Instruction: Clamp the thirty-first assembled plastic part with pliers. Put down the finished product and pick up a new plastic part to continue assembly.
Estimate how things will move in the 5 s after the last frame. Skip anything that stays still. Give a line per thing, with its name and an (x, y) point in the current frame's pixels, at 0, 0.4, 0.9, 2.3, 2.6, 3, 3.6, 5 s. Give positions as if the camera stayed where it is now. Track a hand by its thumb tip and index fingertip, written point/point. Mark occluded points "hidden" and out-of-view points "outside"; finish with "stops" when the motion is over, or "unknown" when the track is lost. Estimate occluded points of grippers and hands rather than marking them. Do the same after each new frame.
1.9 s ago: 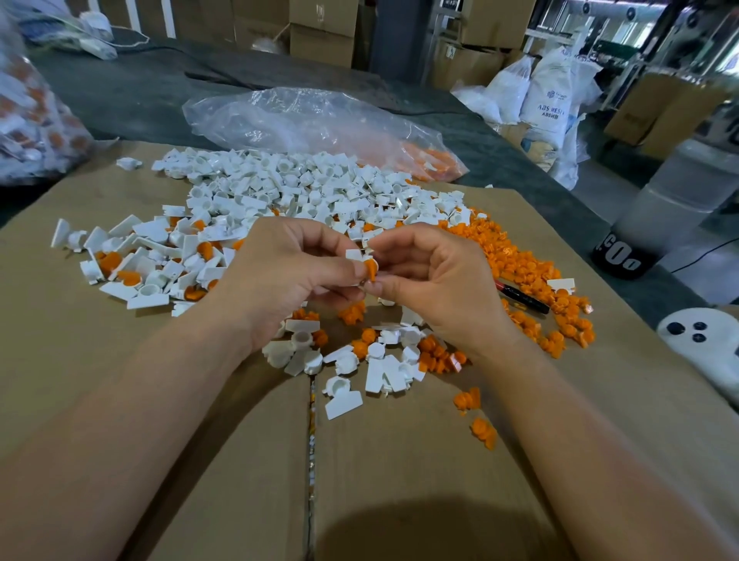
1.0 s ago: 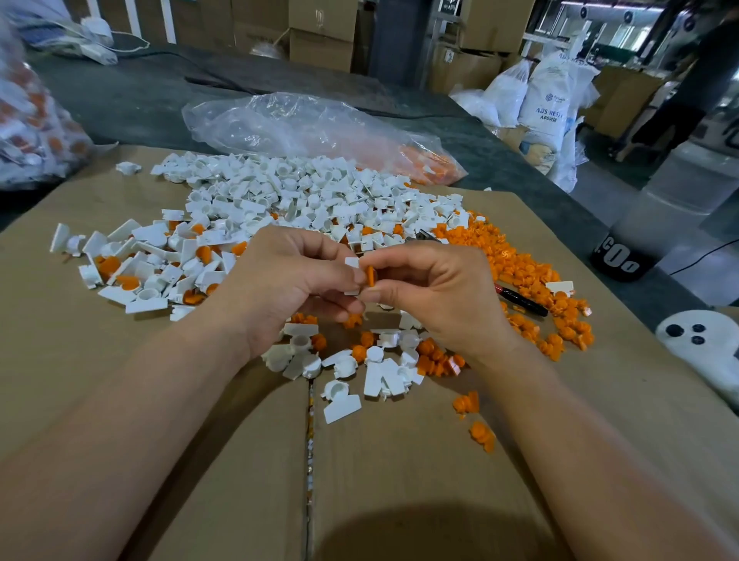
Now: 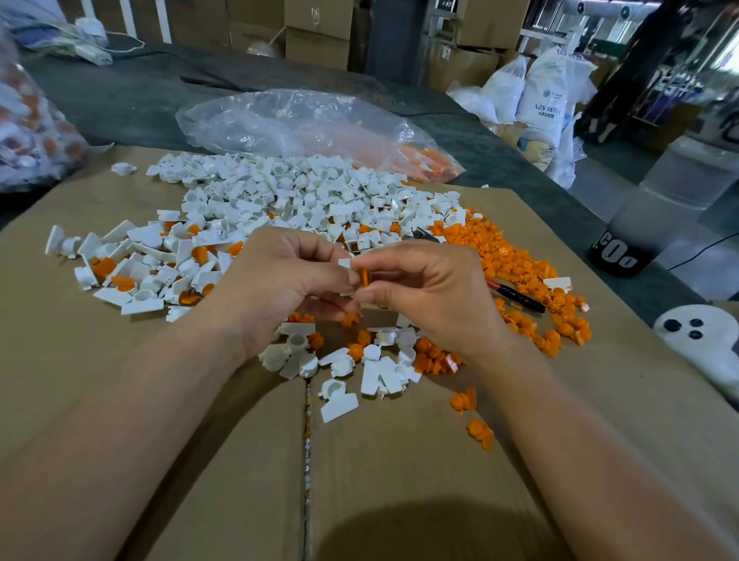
red-and-black pliers with taped neck: (508, 293) (508, 293) (451, 267) (391, 255) (384, 260) (372, 267) (407, 248) (442, 271)
assembled white part with orange cap: (357, 272) (349, 260) (346, 254) (314, 214) (309, 216) (300, 224) (301, 214) (153, 219)
left hand: (359, 284)/(356, 279) (355, 273)/(348, 265) (351, 266)/(345, 257) (325, 216)/(318, 210) (319, 221)/(312, 218) (309, 230)/(304, 228) (316, 219)/(314, 225) (176, 222)/(195, 208)
right hand: (354, 289)/(350, 247) (440, 277)/(468, 252) (450, 298)/(470, 285) (384, 281)/(382, 253) (378, 284)/(385, 271) (367, 286)/(380, 285) (388, 266)/(405, 250) (415, 290)/(451, 251)

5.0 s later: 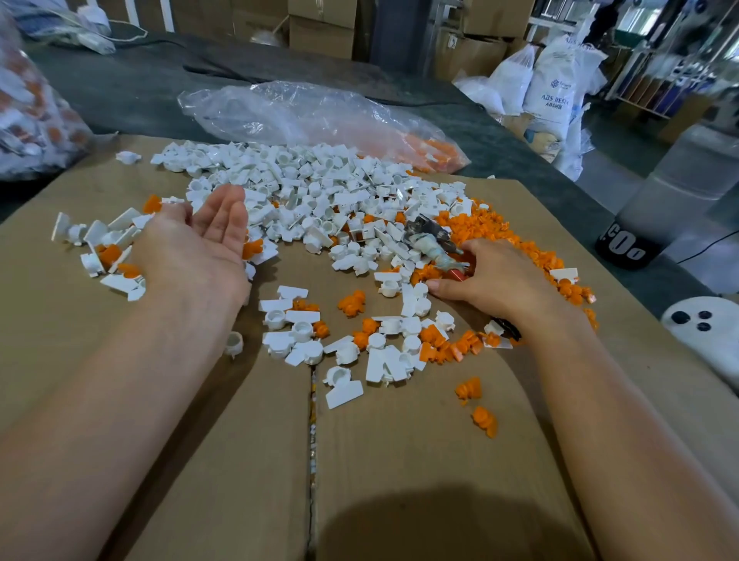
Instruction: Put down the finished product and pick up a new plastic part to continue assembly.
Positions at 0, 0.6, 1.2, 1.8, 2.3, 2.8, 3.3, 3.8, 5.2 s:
red-and-black pliers with taped neck: (448, 259) (504, 278) stops
white plastic part: hidden hidden (364, 263) (336, 237) (347, 249) (361, 261) (352, 248) stops
orange plastic cap: hidden hidden hidden (360, 298) (385, 248) (371, 264) (367, 255) stops
left hand: (181, 209)/(201, 195) (334, 224)/(345, 239) (361, 238)/(370, 248) (340, 245)/(350, 229) (351, 263)/(354, 240) (367, 275)/(376, 246) (358, 265)/(366, 237) (361, 266)/(371, 241) (365, 262)/(360, 249)
right hand: (420, 279)/(456, 241) (406, 249)/(417, 220) (359, 277)/(355, 260) (349, 295)/(340, 277) (380, 251)/(360, 224) (369, 263)/(365, 262) (355, 265)/(353, 235) (365, 260)/(362, 222) (360, 265)/(361, 230)

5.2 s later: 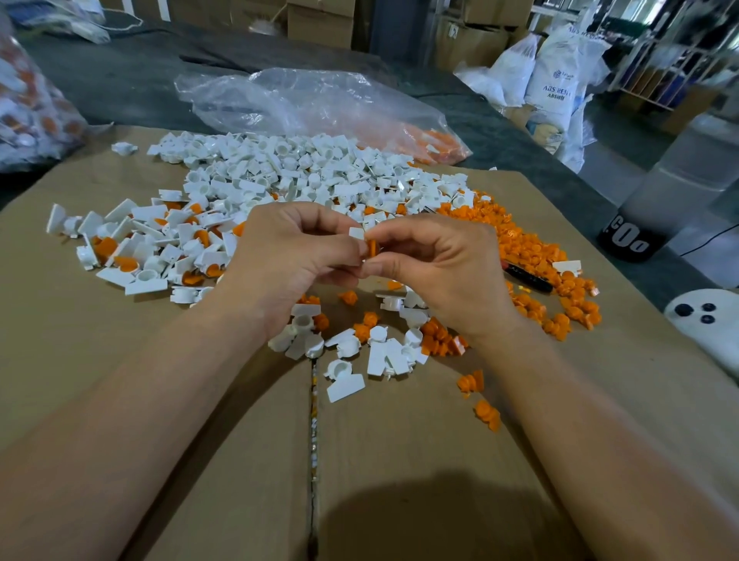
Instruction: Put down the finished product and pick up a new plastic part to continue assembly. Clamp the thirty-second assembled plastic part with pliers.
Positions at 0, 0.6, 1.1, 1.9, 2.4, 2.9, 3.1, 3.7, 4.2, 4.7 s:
red-and-black pliers with taped neck: (517, 273) (517, 273) (517, 273) (517, 273) (452, 254) (465, 200) (431, 206) (387, 236) (383, 244) (378, 248)
white plastic part: (358, 237) (353, 236) (354, 238) (353, 236) (357, 240) (332, 221) (320, 210) (301, 198) (302, 202) (295, 205)
orange plastic cap: (372, 248) (367, 245) (369, 246) (368, 246) (373, 250) (348, 227) (337, 214) (316, 195) (315, 201) (309, 202)
left hand: (366, 254)/(362, 240) (361, 250)/(356, 237) (364, 253)/(356, 238) (364, 253)/(353, 239) (369, 254)/(361, 241) (346, 235)/(337, 224) (336, 221)/(327, 211) (316, 203)/(305, 197) (317, 210)/(303, 201) (308, 214)/(299, 206)
right hand: (361, 256)/(362, 221) (364, 260)/(359, 212) (364, 255)/(363, 206) (453, 215)/(462, 194) (435, 291)/(471, 267) (473, 229)/(473, 196) (430, 227)/(434, 196) (386, 260)/(393, 220) (376, 270)/(385, 249) (369, 269)/(381, 260)

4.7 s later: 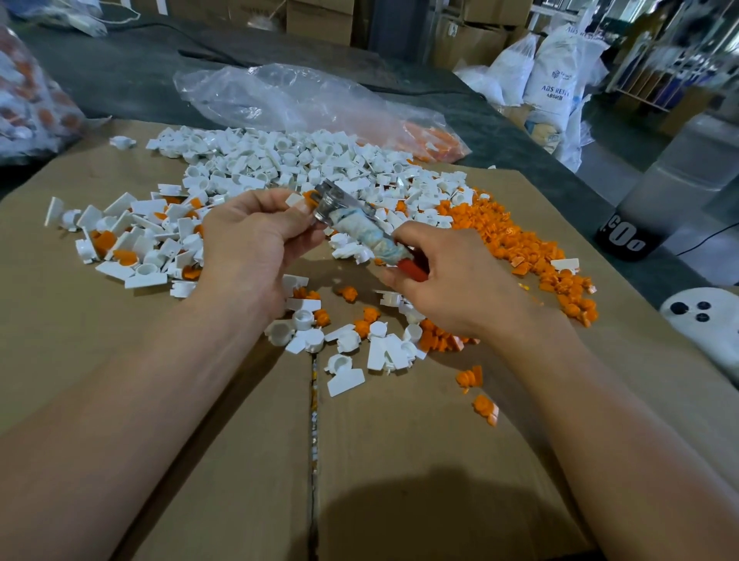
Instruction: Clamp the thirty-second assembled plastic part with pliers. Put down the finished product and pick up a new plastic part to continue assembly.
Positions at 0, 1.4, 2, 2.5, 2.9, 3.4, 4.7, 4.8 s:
red-and-black pliers with taped neck: (381, 244) (447, 246) (447, 251) (448, 253) (447, 252) (449, 252) (517, 271) (517, 271)
left hand: (310, 210)/(301, 202) (278, 222)/(293, 214) (290, 249)/(301, 257) (295, 274)/(322, 268) (251, 253)/(299, 243) (305, 285)/(322, 266) (344, 254)/(360, 242) (347, 253)/(365, 246)
right hand: (370, 266)/(382, 256) (424, 268)/(457, 227) (417, 275)/(453, 238) (418, 273)/(454, 235) (419, 274)/(455, 234) (420, 271)/(455, 239) (359, 280)/(357, 256) (357, 275)/(357, 252)

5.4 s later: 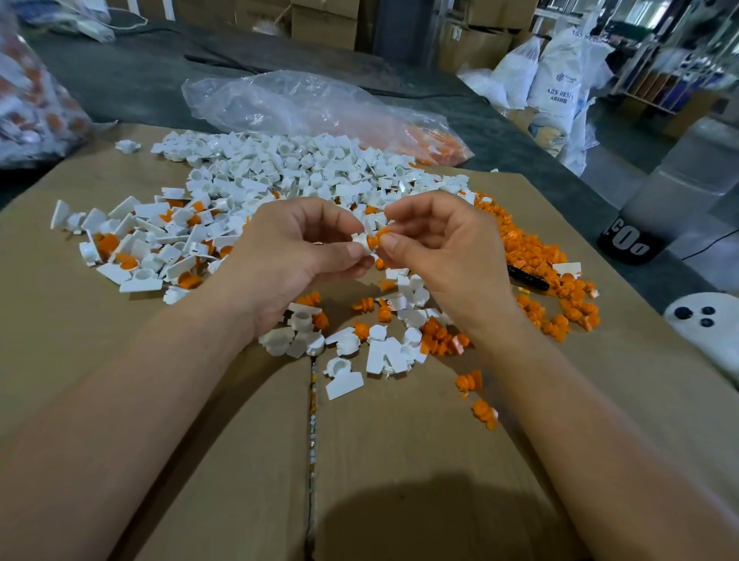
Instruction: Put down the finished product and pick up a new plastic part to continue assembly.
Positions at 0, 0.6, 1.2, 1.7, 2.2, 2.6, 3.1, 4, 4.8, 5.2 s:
white plastic part: (360, 242) (364, 257) (362, 247) (366, 253) (352, 235) (350, 236) (352, 239) stops
orange plastic cap: (376, 239) (377, 258) (372, 252) (370, 249) (367, 244) (367, 244) (368, 247) stops
left hand: (360, 256)/(361, 236) (369, 273)/(366, 253) (372, 271)/(371, 236) (368, 252)/(363, 238) (365, 258)/(362, 232) (363, 253)/(362, 236) (365, 257)/(359, 247) (369, 258)/(362, 250) stops
right hand: (376, 239)/(383, 214) (368, 257)/(374, 242) (370, 253)/(370, 241) (370, 246)/(363, 234) (362, 260)/(361, 230) (358, 261)/(363, 219) (361, 266)/(359, 208) (366, 266)/(366, 204) (365, 264)/(361, 215) (366, 264)/(366, 210)

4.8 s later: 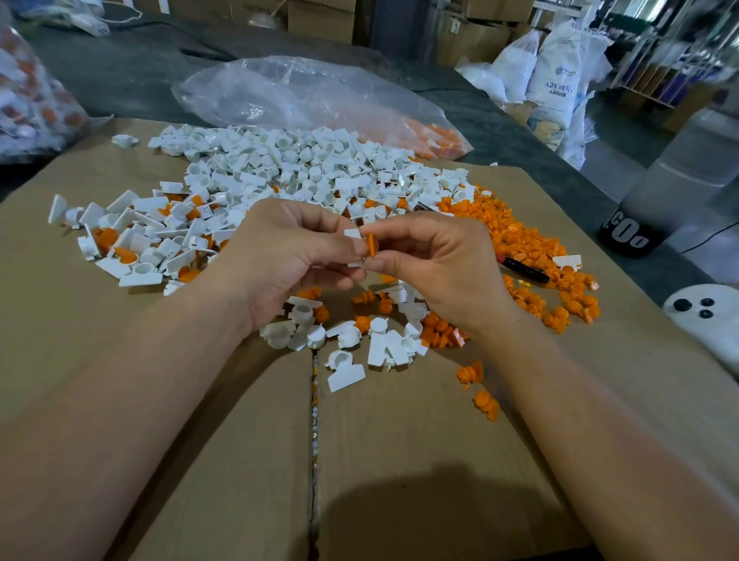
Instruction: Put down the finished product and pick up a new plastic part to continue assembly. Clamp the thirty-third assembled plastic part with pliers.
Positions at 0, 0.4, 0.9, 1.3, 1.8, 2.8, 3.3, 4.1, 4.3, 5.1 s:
red-and-black pliers with taped neck: (515, 266) (515, 266) (515, 266) (515, 266) (515, 266) (448, 189) (394, 222) (391, 233) (386, 234) (407, 223)
white plastic part: (354, 236) (355, 235) (357, 234) (357, 238) (354, 237) (326, 199) (308, 187) (306, 192) (301, 195) (317, 199)
orange plastic cap: (372, 244) (371, 244) (373, 242) (374, 246) (370, 244) (343, 199) (323, 183) (319, 188) (316, 190) (334, 202)
left hand: (368, 256)/(364, 248) (371, 255)/(365, 245) (373, 252)/(366, 243) (370, 257)/(366, 248) (368, 254)/(362, 243) (340, 203)/(332, 198) (321, 190)/(315, 186) (317, 197)/(313, 193) (317, 201)/(312, 197) (329, 201)/(327, 190)
right hand: (365, 256)/(361, 208) (366, 256)/(366, 202) (364, 260)/(370, 221) (368, 255)/(361, 209) (460, 224)/(471, 210) (459, 226)/(449, 190) (416, 264)/(397, 212) (398, 265)/(384, 246) (392, 263)/(380, 244) (393, 253)/(405, 201)

